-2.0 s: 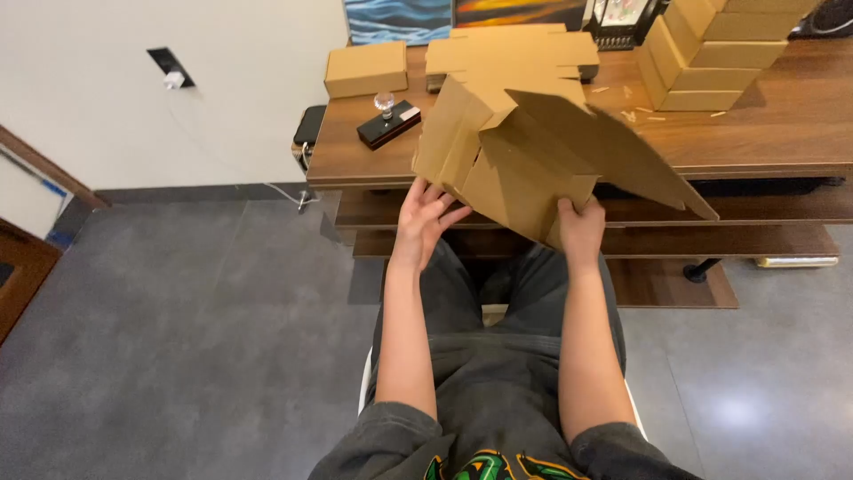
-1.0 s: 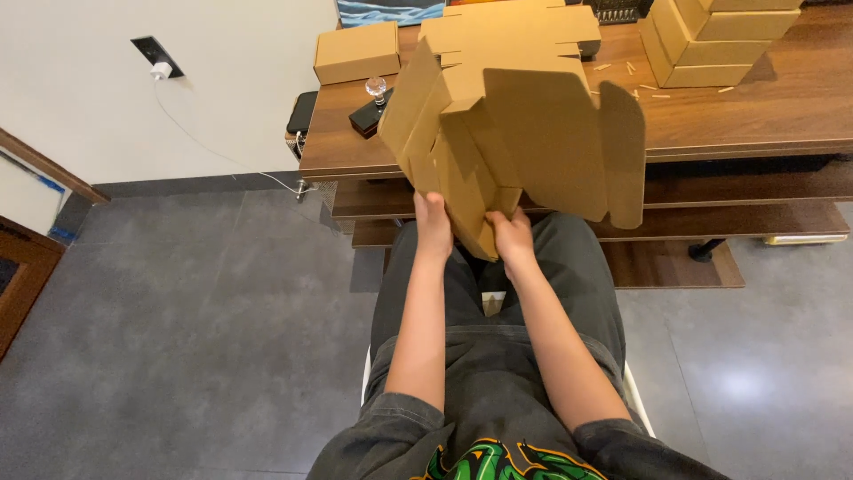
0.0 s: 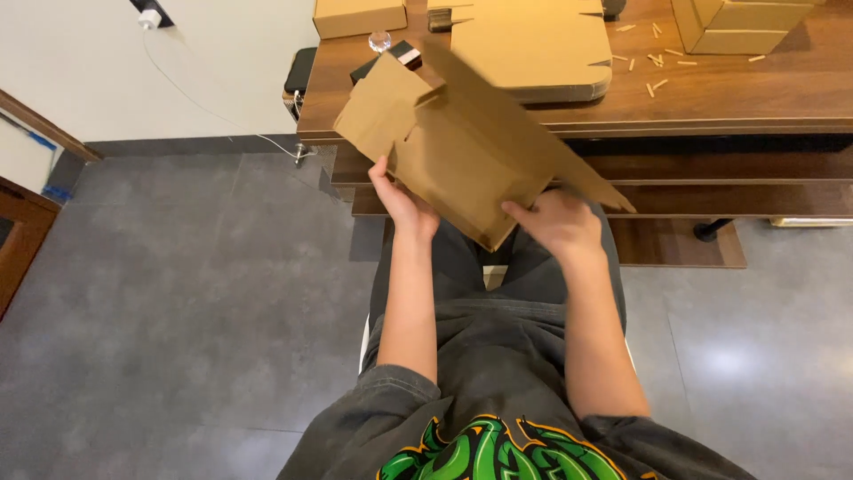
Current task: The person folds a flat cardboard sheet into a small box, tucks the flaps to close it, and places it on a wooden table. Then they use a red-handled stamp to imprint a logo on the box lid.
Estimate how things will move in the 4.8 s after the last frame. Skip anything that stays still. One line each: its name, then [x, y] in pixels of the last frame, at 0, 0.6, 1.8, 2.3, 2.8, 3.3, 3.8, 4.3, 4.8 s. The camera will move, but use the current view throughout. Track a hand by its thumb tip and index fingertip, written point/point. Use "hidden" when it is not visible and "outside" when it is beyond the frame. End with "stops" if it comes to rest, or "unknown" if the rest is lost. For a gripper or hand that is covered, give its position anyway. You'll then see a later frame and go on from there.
brown cardboard mailer box: [467, 160] [488, 166] [548, 203] [558, 191] [569, 185] [564, 187] [553, 186] [558, 177] [554, 174]
left hand: [379, 148]/[409, 139] [434, 160]/[446, 147] [519, 198]/[519, 176] [553, 205]/[544, 192] [586, 258]/[564, 162] [564, 247]/[549, 140] [575, 237]/[552, 139] [573, 246]/[542, 136] [564, 239]/[546, 168]
right hand: [510, 196]/[532, 233] [506, 156]/[516, 98] [584, 127]/[548, 152] [583, 144]/[567, 158] [580, 144]/[568, 156] [566, 155]/[551, 165] [553, 146]/[534, 156] [571, 199]/[557, 183] [561, 233]/[544, 179]

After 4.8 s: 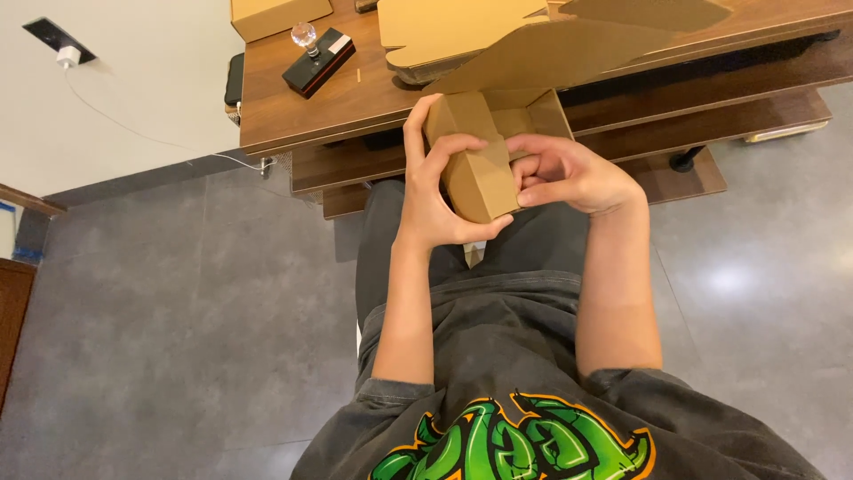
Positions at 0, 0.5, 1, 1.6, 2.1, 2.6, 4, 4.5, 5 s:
brown cardboard mailer box: [496, 149] [477, 145] [485, 145] [496, 144] [498, 155] [502, 154] [841, 157] [815, 151] [633, 108]
left hand: [518, 217]/[483, 147] [501, 205]/[448, 114] [494, 177]/[481, 106] [537, 200]/[474, 102] [515, 210]/[491, 108] [520, 211]/[497, 111] [773, 243]/outside [330, 136]/[324, 100] [550, 229]/[530, 124]
right hand: [518, 208]/[490, 155] [523, 160]/[522, 110] [482, 188]/[509, 198] [486, 176]/[503, 195] [492, 178]/[490, 184] [497, 179]/[497, 188] [779, 172]/[813, 202] [784, 144]/[780, 160] [719, 116]/[648, 145]

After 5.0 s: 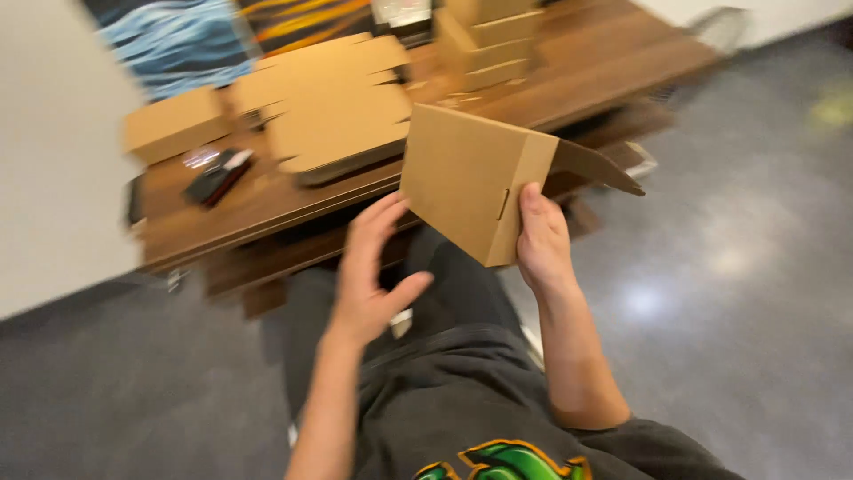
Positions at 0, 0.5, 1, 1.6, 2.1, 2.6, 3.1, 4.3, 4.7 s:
brown cardboard mailer box: [480, 180] [351, 188] [381, 210] [362, 226] [380, 259] [390, 286] [391, 292] [381, 299] [380, 293]
left hand: [436, 277]/[405, 202] [344, 240]/[333, 195] [350, 266]/[335, 239] [315, 256]/[309, 249] [311, 276]/[301, 254] [287, 281]/[282, 284] [307, 283]/[292, 267] [297, 280]/[272, 250] [302, 276]/[269, 256]
right hand: [533, 179]/[498, 203] [349, 188]/[343, 199] [333, 231]/[345, 248] [334, 288]/[311, 274] [435, 207]/[441, 186] [425, 222]/[425, 218] [415, 243]/[427, 247] [421, 253]/[410, 228] [426, 244]/[415, 200]

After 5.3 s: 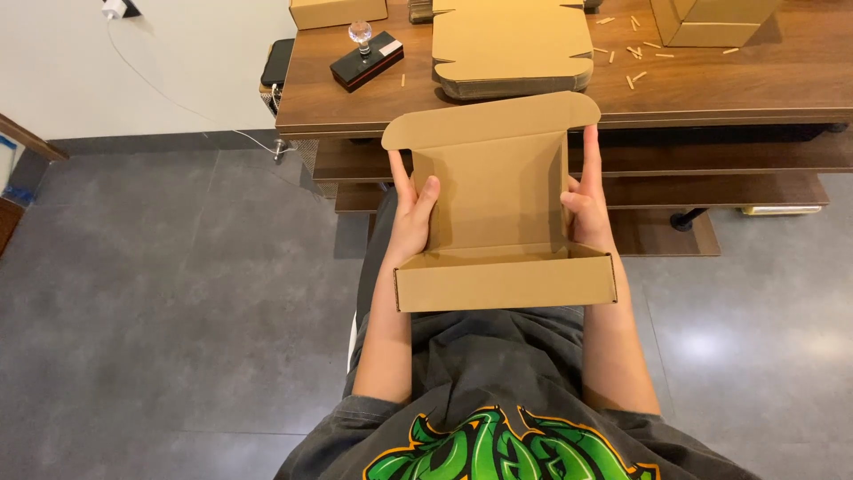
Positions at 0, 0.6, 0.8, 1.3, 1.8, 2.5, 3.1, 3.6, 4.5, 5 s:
brown cardboard mailer box: [500, 233] [496, 219] [496, 218] [496, 217] [495, 213] [501, 221] [488, 220] [513, 221] [512, 206] [504, 197]
left hand: [433, 177]/[388, 142] [434, 169]/[409, 130] [433, 171]/[415, 132] [410, 169]/[418, 146] [400, 169]/[413, 146] [410, 182]/[425, 165] [413, 187]/[421, 171] [417, 188]/[447, 166] [458, 202]/[419, 161] [440, 200]/[401, 146]
right hand: [566, 202]/[591, 143] [563, 198]/[562, 134] [563, 199]/[561, 130] [560, 197]/[560, 134] [562, 179]/[565, 139] [554, 197]/[555, 165] [560, 189]/[544, 172] [601, 179]/[572, 185] [578, 186]/[599, 156] [579, 196]/[628, 141]

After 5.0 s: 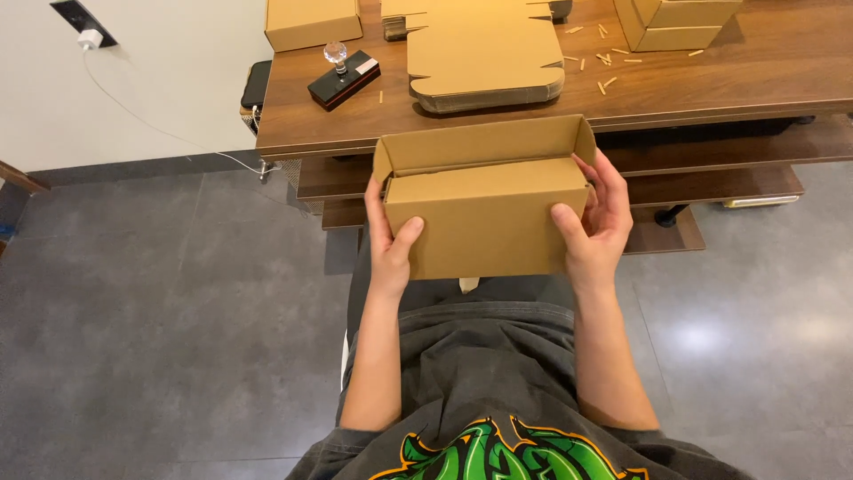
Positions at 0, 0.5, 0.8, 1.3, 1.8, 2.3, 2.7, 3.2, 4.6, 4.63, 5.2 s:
brown cardboard mailer box: [482, 211] [463, 235] [467, 250] [469, 264] [475, 202] [463, 231] [468, 239] [471, 240] stops
left hand: [420, 217]/[379, 166] [374, 242]/[342, 174] [373, 239]/[359, 166] [374, 233]/[382, 182] [419, 206]/[388, 162] [426, 237]/[400, 201] [427, 254]/[403, 215] [427, 257]/[401, 220] [397, 238]/[403, 217] stops
right hand: [555, 206]/[598, 150] [547, 291]/[593, 203] [559, 334]/[597, 242] [601, 278]/[623, 228] [562, 169]/[565, 139] [529, 205]/[526, 197] [535, 222]/[546, 193] [540, 220]/[532, 204] [531, 228]/[525, 220] [531, 228]/[525, 219] [536, 234]/[529, 223]

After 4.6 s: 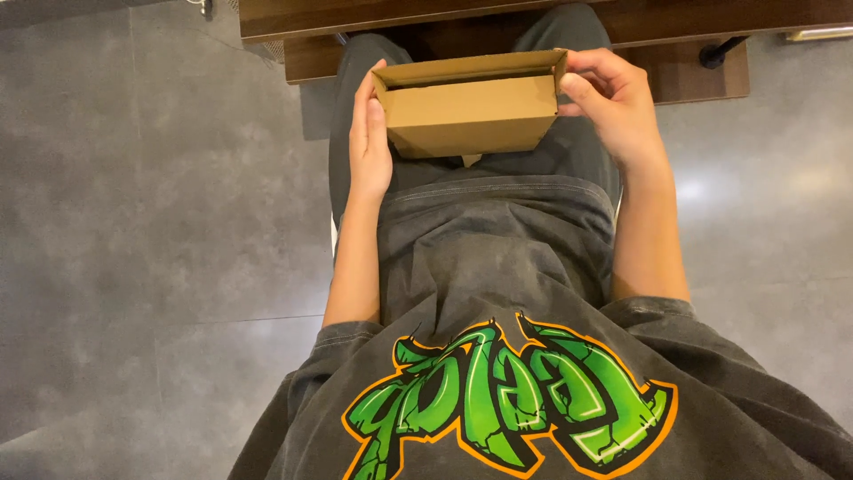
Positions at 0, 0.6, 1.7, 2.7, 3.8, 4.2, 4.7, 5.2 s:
left hand: [373, 101]/[380, 65] [377, 103]/[385, 67] [399, 114]/[394, 87] [395, 114]/[374, 76] [410, 122]/[381, 78] [378, 105]/[384, 79] [378, 102]/[382, 75] [375, 98]/[382, 68]
right hand: [564, 79]/[556, 65] [571, 88]/[562, 72] [562, 97]/[565, 123] [567, 81]/[568, 61] [570, 101]/[574, 79] [571, 99]/[574, 78] [569, 98]/[572, 77] [569, 93]/[570, 72]

